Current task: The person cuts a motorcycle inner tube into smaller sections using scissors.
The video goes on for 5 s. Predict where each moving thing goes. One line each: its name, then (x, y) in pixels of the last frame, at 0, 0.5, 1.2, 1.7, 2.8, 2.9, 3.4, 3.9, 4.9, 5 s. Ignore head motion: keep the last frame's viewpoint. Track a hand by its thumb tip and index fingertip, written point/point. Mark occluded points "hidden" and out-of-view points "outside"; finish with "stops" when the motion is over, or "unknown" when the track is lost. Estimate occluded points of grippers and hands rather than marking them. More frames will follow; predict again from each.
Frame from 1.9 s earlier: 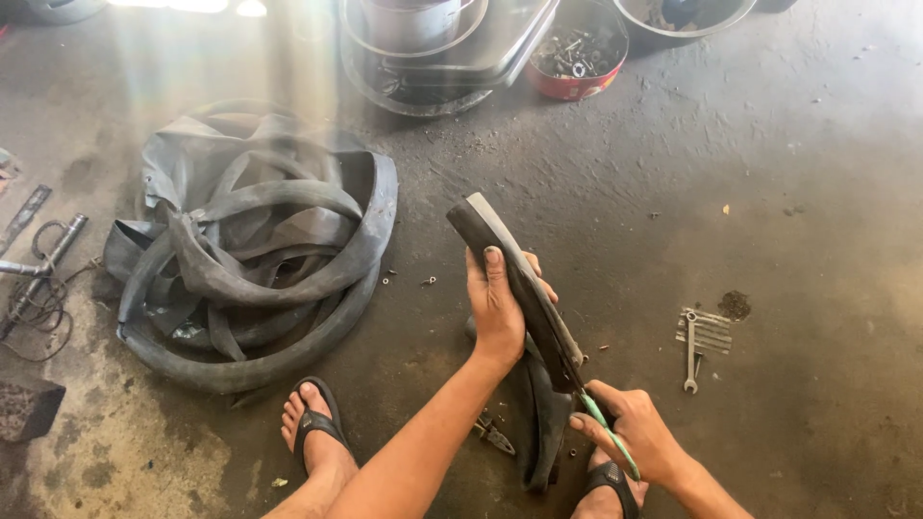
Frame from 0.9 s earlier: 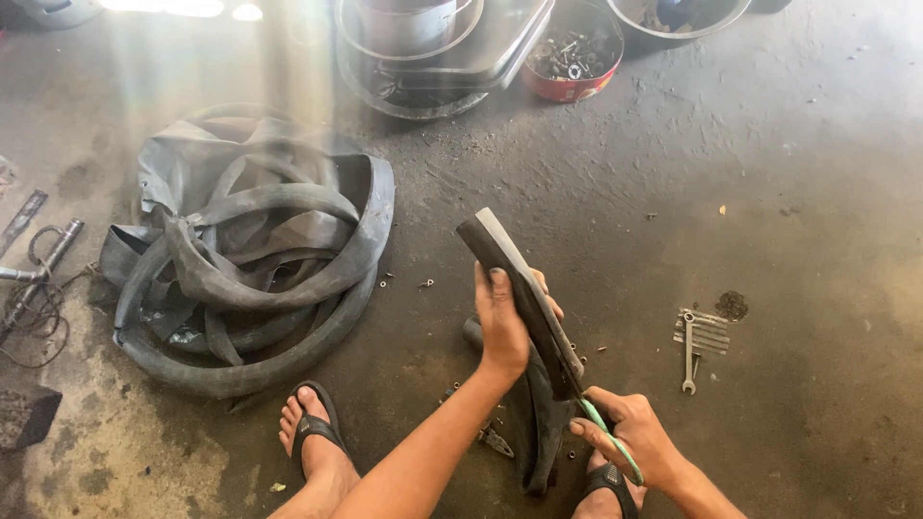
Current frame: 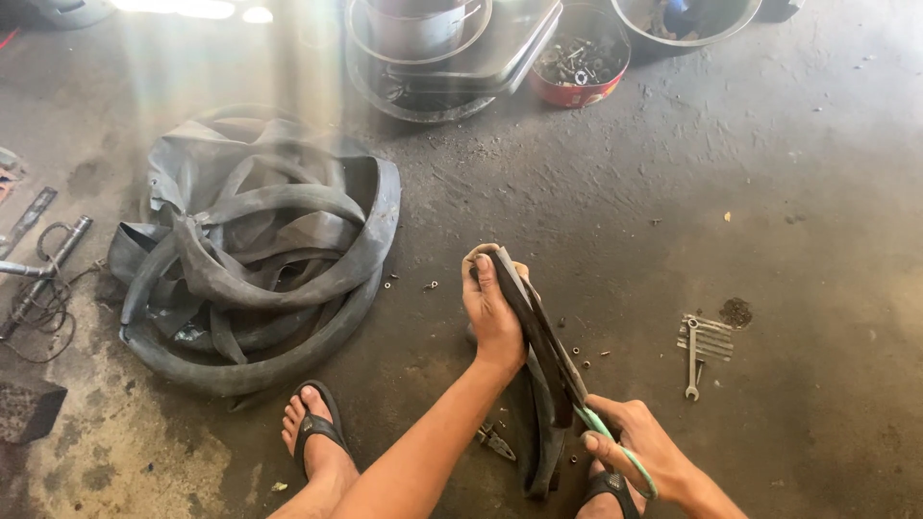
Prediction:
green-handled scissors: (578, 405) (579, 409) (573, 402) (573, 402) (670, 387) (665, 385) (682, 388) (673, 381) stops
slit gray rubber inner tube: (539, 346) (540, 351) (544, 363) (545, 363) (541, 301) (541, 301) (541, 301) (560, 298) (540, 298) (527, 304)
left hand: (480, 259)/(498, 251) (482, 262)/(498, 250) (511, 280)/(513, 270) (511, 286)/(515, 273) (395, 141)/(384, 116) (504, 238)/(507, 241) (546, 444)/(544, 442) (550, 318)/(556, 304) (526, 308)/(506, 259) (497, 297)/(471, 263)
right hand: (580, 441)/(582, 426) (575, 438)/(592, 436) (574, 434)/(578, 410) (565, 427)/(598, 435) (655, 396)/(661, 417) (648, 398)/(658, 421) (663, 413)/(690, 421) (652, 410)/(681, 413) (549, 418)/(546, 386) (550, 419)/(541, 384)

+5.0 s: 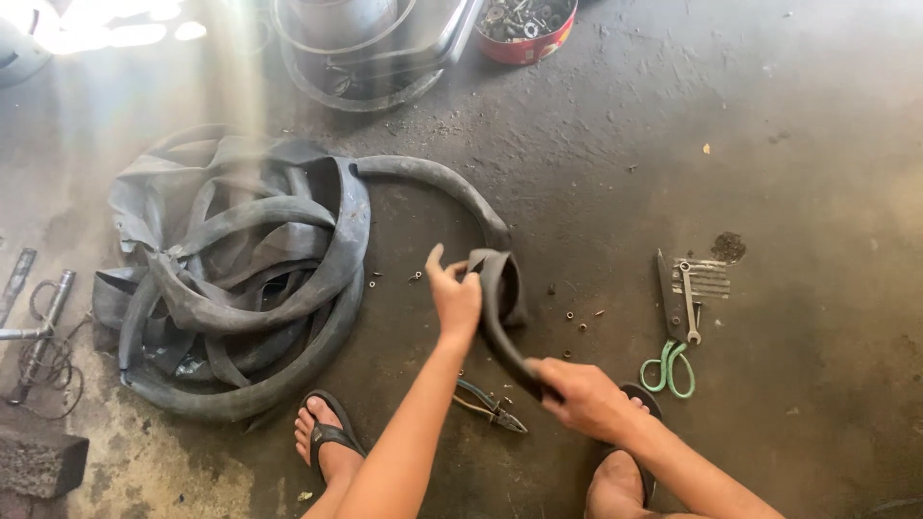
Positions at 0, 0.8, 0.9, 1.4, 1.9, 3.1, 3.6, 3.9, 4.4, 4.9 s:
slit gray rubber inner tube: (496, 283) (463, 146) (396, 137) (413, 307) (451, 276) (491, 247) (485, 277) (466, 306) (401, 217) (492, 262)
left hand: (474, 277)/(443, 247) (388, 34)/(416, 20) (247, 32)/(282, 29) (486, 307)/(545, 331) (474, 258)/(512, 244) (487, 314)/(487, 238) (439, 253)/(487, 260) (445, 280)/(451, 275) (328, 210)/(294, 171) (456, 295)/(465, 307)
right hand: (543, 391)/(528, 358) (696, 262)/(660, 230) (708, 222)/(649, 164) (550, 329)/(547, 317) (553, 314)/(535, 284) (539, 259)/(535, 243) (534, 325)/(523, 315) (539, 401)/(535, 398) (564, 353)/(556, 349) (559, 303)/(545, 297)

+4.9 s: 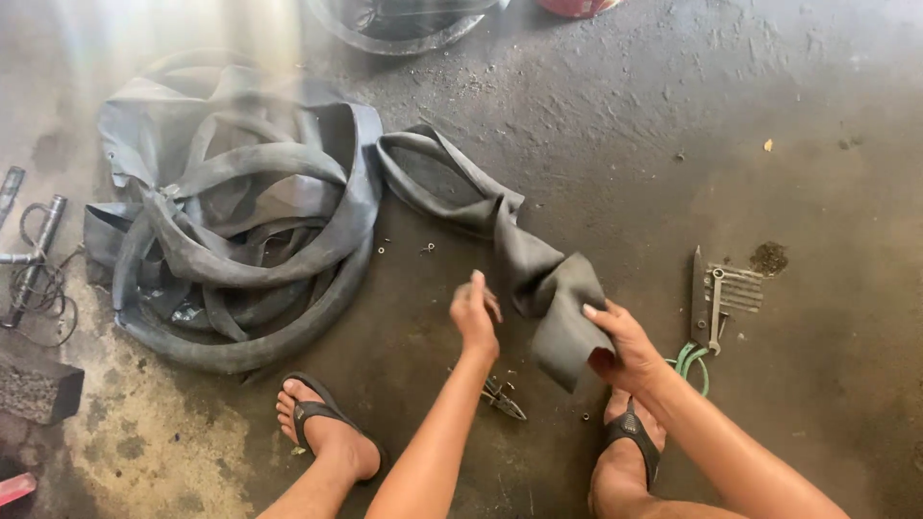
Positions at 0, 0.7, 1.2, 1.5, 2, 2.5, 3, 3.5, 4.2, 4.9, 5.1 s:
green-handled scissors: (695, 332) (695, 332) (695, 332) (695, 332) (694, 331) (687, 324) (558, 375) (553, 365) stops
slit gray rubber inner tube: (522, 259) (545, 226) (533, 228) (476, 192) (472, 214) (471, 214) (473, 214) (484, 222) (498, 226) stops
left hand: (470, 276)/(476, 287) (467, 229)/(480, 242) (529, 269)/(532, 270) (459, 217)/(463, 196) (469, 242)/(470, 234) (481, 264)/(477, 232) (477, 271)/(471, 221) (491, 289)/(486, 234) (508, 297)/(499, 248) (512, 297)/(508, 246) (511, 296)/(508, 245)
right hand: (584, 307)/(568, 297) (594, 279)/(585, 262) (583, 279)/(576, 260) (655, 335)/(676, 324) (663, 369)/(699, 344) (709, 323)/(688, 335) (596, 387)/(573, 392) (580, 397)/(560, 399) (574, 400)/(564, 397) (564, 399)/(579, 401) (561, 398)/(581, 406)

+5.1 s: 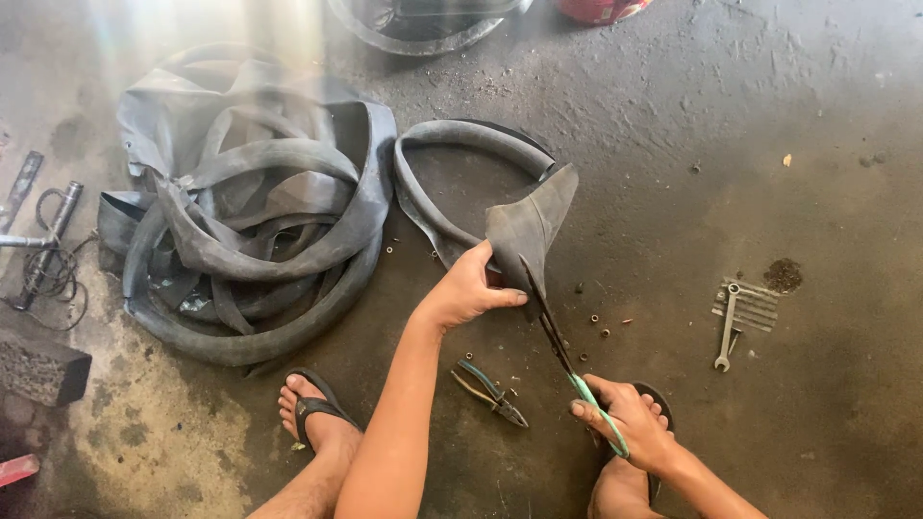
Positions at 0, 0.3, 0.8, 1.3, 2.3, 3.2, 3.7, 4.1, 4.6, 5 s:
slit gray rubber inner tube: (516, 228) (517, 228) (517, 229) (527, 245) (525, 243) (532, 254) (533, 248) (533, 249) (536, 251) (540, 258)
left hand: (525, 300)/(523, 248) (526, 301)/(525, 246) (518, 279)/(521, 252) (541, 318)/(543, 264) (528, 287)/(528, 254) (547, 322)/(545, 261) (526, 281)/(529, 242) (531, 280)/(536, 251) (547, 300)/(544, 262) (556, 313)/(552, 270)
right hand: (570, 405)/(590, 414) (569, 406)/(599, 412) (570, 406)/(603, 415) (580, 409)/(586, 410) (573, 409)/(604, 413) (574, 406)/(601, 414) (577, 409)/(605, 413) (578, 411)/(605, 413) (581, 410)/(588, 390) (584, 411)/(590, 387)

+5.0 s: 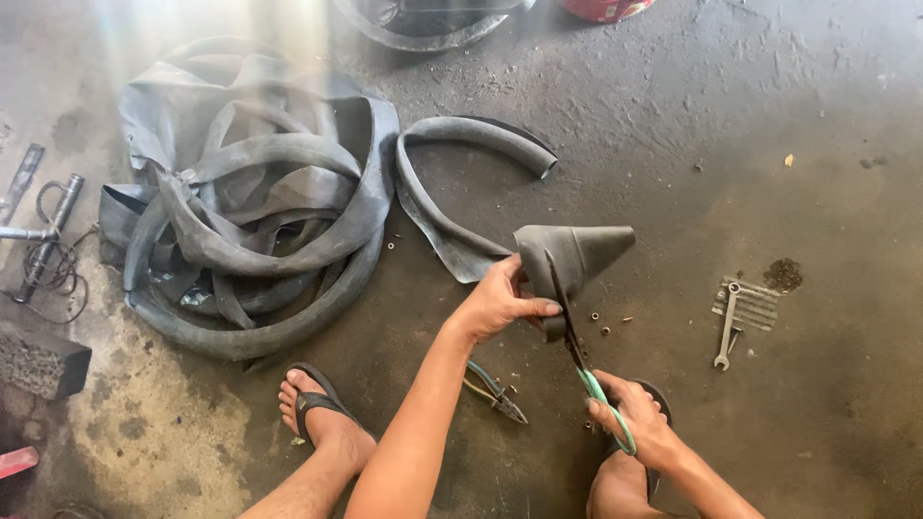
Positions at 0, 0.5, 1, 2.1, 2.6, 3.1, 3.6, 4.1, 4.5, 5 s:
green-handled scissors: (580, 366) (583, 366) (584, 369) (583, 368) (579, 369) (583, 368) (583, 368) (582, 368) (603, 364) (624, 365)
slit gray rubber inner tube: (542, 254) (544, 254) (544, 253) (540, 250) (537, 249) (539, 250) (539, 248) (549, 249) (549, 245) (530, 223)
left hand: (557, 308)/(554, 266) (559, 314)/(558, 270) (559, 315)/(558, 269) (552, 296)/(549, 263) (551, 303)/(551, 266) (553, 307)/(553, 266) (539, 278)/(541, 249) (558, 308)/(547, 232) (558, 305)/(563, 275) (562, 321)/(560, 282)
right hand: (583, 407)/(590, 384) (586, 402)/(591, 387) (581, 399)/(598, 407) (582, 402)/(596, 386) (582, 404)/(592, 408) (583, 399)/(600, 412) (581, 402)/(604, 408) (585, 403)/(589, 394) (602, 397)/(614, 402) (619, 421)/(635, 389)

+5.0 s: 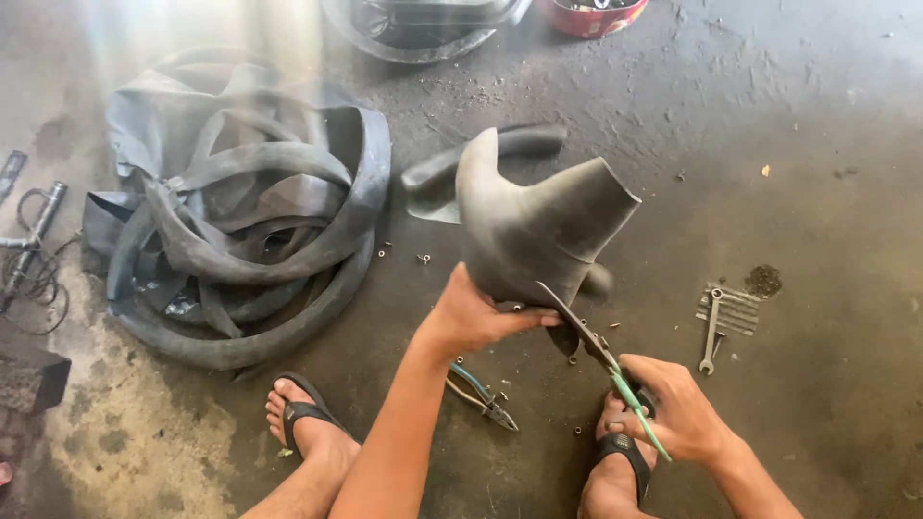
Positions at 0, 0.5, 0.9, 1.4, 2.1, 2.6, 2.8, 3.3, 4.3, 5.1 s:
green-handled scissors: (611, 368) (568, 362) (573, 366) stops
slit gray rubber inner tube: (519, 228) (508, 248) (517, 255) stops
left hand: (551, 323)/(548, 286) (528, 304)/(523, 254) (538, 312)/(536, 263) (538, 316)/(536, 254) (551, 329)/(544, 270) (545, 334)/(547, 266) (543, 330)/(544, 262) (530, 308)/(529, 270) (539, 320)/(538, 258) (540, 320)/(538, 262)
right hand: (608, 422)/(623, 390) (588, 406)/(577, 379) (594, 405)/(593, 369) (580, 405)/(597, 409) (584, 403)/(590, 406) (586, 400)/(613, 404) (586, 400)/(613, 403) (587, 413)/(605, 405) (584, 406)/(606, 409) (581, 409)/(595, 401)

